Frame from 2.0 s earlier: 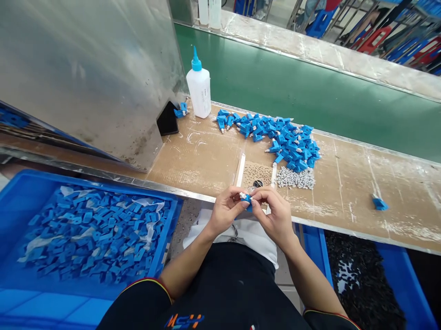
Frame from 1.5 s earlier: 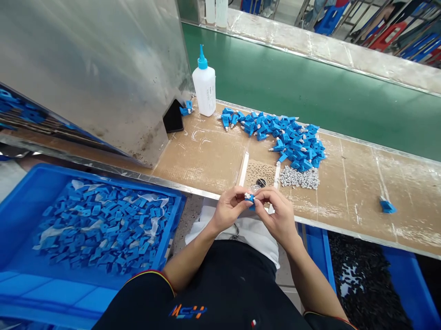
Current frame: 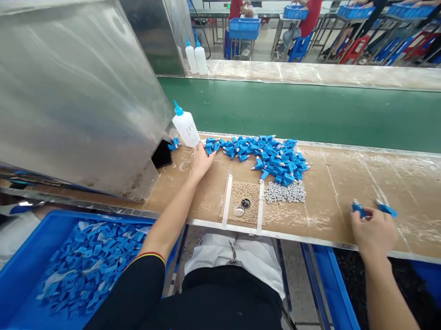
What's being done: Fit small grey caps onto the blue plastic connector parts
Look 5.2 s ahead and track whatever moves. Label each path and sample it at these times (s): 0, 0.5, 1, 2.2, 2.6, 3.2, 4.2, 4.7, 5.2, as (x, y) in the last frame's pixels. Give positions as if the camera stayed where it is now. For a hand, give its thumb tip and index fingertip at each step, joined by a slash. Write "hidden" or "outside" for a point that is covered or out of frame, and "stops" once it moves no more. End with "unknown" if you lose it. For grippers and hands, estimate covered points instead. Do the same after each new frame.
blue plastic connector: (359, 209) (376, 210) (376, 210) (376, 210) (376, 210) hidden hidden hidden hidden
blue plastic connector: (209, 148) (196, 168) (211, 195) (214, 205) (214, 200) (214, 199) (214, 201) (224, 221) (227, 221)
small grey cap: hidden hidden hidden hidden hidden hidden (238, 204) (227, 217) (229, 218)
left hand: (214, 154)/(209, 148) (197, 171)/(195, 163) (207, 193)/(212, 194) (224, 203)/(214, 200) (219, 197)/(221, 197) (214, 199)/(213, 195) (213, 202)/(215, 197) (225, 223)/(224, 216) (229, 225)/(229, 218)
right hand: (352, 205)/(352, 207) (302, 212)/(300, 210) (277, 203)/(277, 208) (283, 205)/(282, 208) (266, 208)/(266, 213) (266, 208)/(267, 213) (240, 207)/(243, 215) (230, 219)/(229, 224) (231, 220)/(231, 226)

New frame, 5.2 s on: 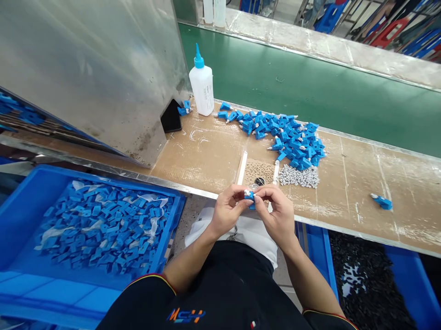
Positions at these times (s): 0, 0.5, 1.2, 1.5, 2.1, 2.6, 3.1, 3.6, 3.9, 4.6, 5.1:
blue plastic connector: (250, 196) (248, 198) (263, 185) (358, 192) (375, 202) stops
blue plastic connector: hidden hidden hidden (252, 121) (227, 153) (224, 166) (241, 184) (235, 184) (233, 182) (229, 178) (232, 183)
left hand: (253, 199)/(250, 193) (249, 202)/(250, 195) (272, 184)/(269, 176) (253, 128)/(253, 121) (226, 159)/(222, 161) (219, 168)/(222, 166) (244, 183)/(242, 178) (241, 182)/(240, 177) (239, 181)/(238, 176) (231, 176)/(232, 171) (235, 182)/(236, 176)
right hand: (256, 195)/(255, 201) (252, 203)/(251, 200) (269, 189)/(266, 183) (357, 191)/(354, 192) (306, 189)/(303, 190) (302, 191)/(300, 196) (303, 192)/(303, 195) (277, 191)/(277, 194) (278, 191)/(279, 195) (259, 187)/(259, 192) (255, 186)/(256, 191)

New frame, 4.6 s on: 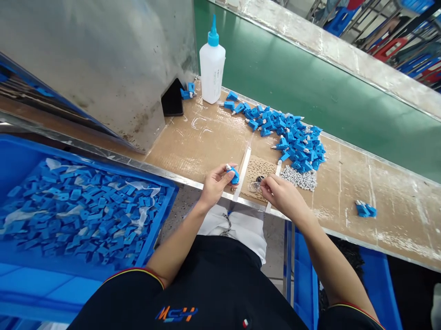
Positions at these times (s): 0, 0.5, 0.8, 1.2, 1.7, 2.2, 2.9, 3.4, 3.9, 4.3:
blue plastic connector: (234, 174) (238, 180) (250, 193) (253, 194) (252, 195) (249, 188) (381, 215) (387, 221) stops
blue plastic connector: hidden hidden hidden hidden hidden hidden (236, 99) (225, 134) (245, 177) (240, 176)
left hand: (236, 172)/(236, 166) (241, 179)/(240, 172) (254, 196)/(248, 189) (258, 198)/(253, 191) (256, 200)/(256, 194) (258, 190)/(257, 180) (241, 110)/(240, 103) (228, 141)/(225, 130) (246, 174)/(241, 175) (241, 173)/(238, 172)
right hand: (262, 185)/(261, 190) (260, 185)/(259, 190) (257, 192)/(257, 197) (260, 194)/(260, 199) (260, 198)/(258, 201) (254, 194)/(254, 194) (379, 200)/(386, 218) (299, 192)/(296, 193) (292, 191)/(293, 194) (279, 192)/(276, 197)

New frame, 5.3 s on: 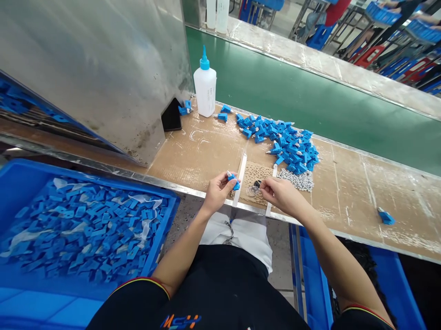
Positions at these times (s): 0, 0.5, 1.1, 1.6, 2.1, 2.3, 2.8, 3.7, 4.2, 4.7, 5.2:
blue plastic connector: (235, 182) (236, 182) (246, 199) (247, 201) (245, 201) (246, 201) (242, 190) (373, 211) stops
blue plastic connector: hidden hidden hidden hidden hidden hidden hidden (241, 141) (236, 179) (234, 180) (232, 182)
small grey cap: (260, 188) (255, 185) (249, 195) (250, 198) hidden hidden hidden hidden hidden hidden hidden
left hand: (238, 179)/(237, 177) (238, 180)/(239, 176) (248, 201)/(243, 194) (250, 204)/(246, 197) (247, 206)/(247, 201) (248, 205)/(249, 198) (258, 196)/(258, 190) (242, 145)/(239, 143) (241, 179)/(233, 177) (236, 180)/(229, 178) (234, 184)/(228, 178)
right hand: (262, 189)/(262, 194) (257, 187)/(258, 191) (251, 197)/(251, 203) (252, 199)/(252, 206) (251, 203)/(250, 205) (248, 204)/(248, 199) (252, 198)/(250, 198) (321, 196)/(319, 195) (310, 192)/(309, 193) (314, 191)/(314, 198) (312, 198)/(316, 201)

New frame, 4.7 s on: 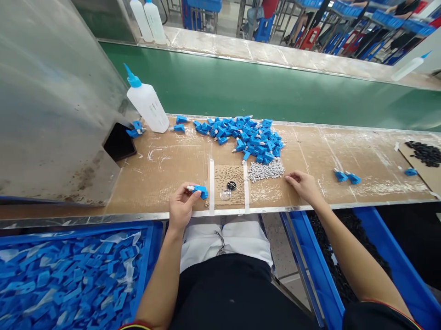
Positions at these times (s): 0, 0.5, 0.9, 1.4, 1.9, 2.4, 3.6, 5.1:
blue plastic connector: (200, 191) (197, 194) (198, 194) (196, 194) (192, 193) (190, 195) (213, 211) (322, 179)
small grey cap: hidden hidden hidden hidden (241, 189) (226, 190) (217, 204) hidden
left hand: (200, 191)/(196, 190) (197, 196)/(193, 191) (198, 195)/(195, 191) (199, 194)/(197, 192) (194, 193)/(194, 192) (194, 193)/(194, 192) (218, 213)/(216, 203) (241, 157)/(251, 159)
right hand: (284, 176)/(287, 181) (286, 182)/(290, 184) (253, 188)/(254, 191) (250, 188)/(251, 192) (241, 189)/(244, 194) (227, 189)/(230, 193) (219, 206)/(220, 211) (316, 179)/(315, 178)

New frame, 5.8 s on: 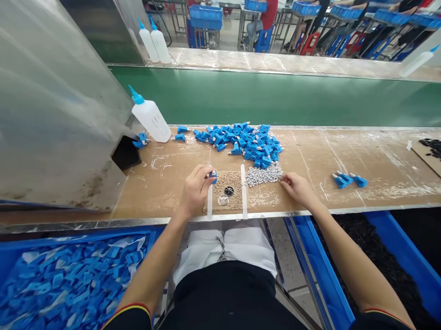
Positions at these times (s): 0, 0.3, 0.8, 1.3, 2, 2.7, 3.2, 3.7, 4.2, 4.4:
blue plastic connector: (213, 175) (207, 199) (202, 199) (202, 200) (201, 200) (199, 201) (198, 201) (196, 202) (205, 215) (208, 215)
small grey cap: hidden hidden hidden hidden hidden (241, 190) (224, 195) (217, 197) (206, 209) (209, 210)
left hand: (214, 176)/(218, 173) (207, 198)/(209, 194) (201, 197)/(202, 193) (201, 198)/(202, 193) (201, 199)/(203, 195) (199, 199)/(200, 197) (197, 198)/(197, 197) (193, 201)/(197, 198) (204, 215)/(208, 208) (206, 215)/(209, 209)
right hand: (281, 182)/(279, 183) (277, 181)/(278, 184) (279, 179)/(284, 183) (280, 184)/(281, 186) (249, 194)/(250, 198) (241, 192)/(245, 196) (223, 196)/(227, 201) (219, 199)/(220, 204) (208, 211)/(208, 217) (211, 213)/(211, 217)

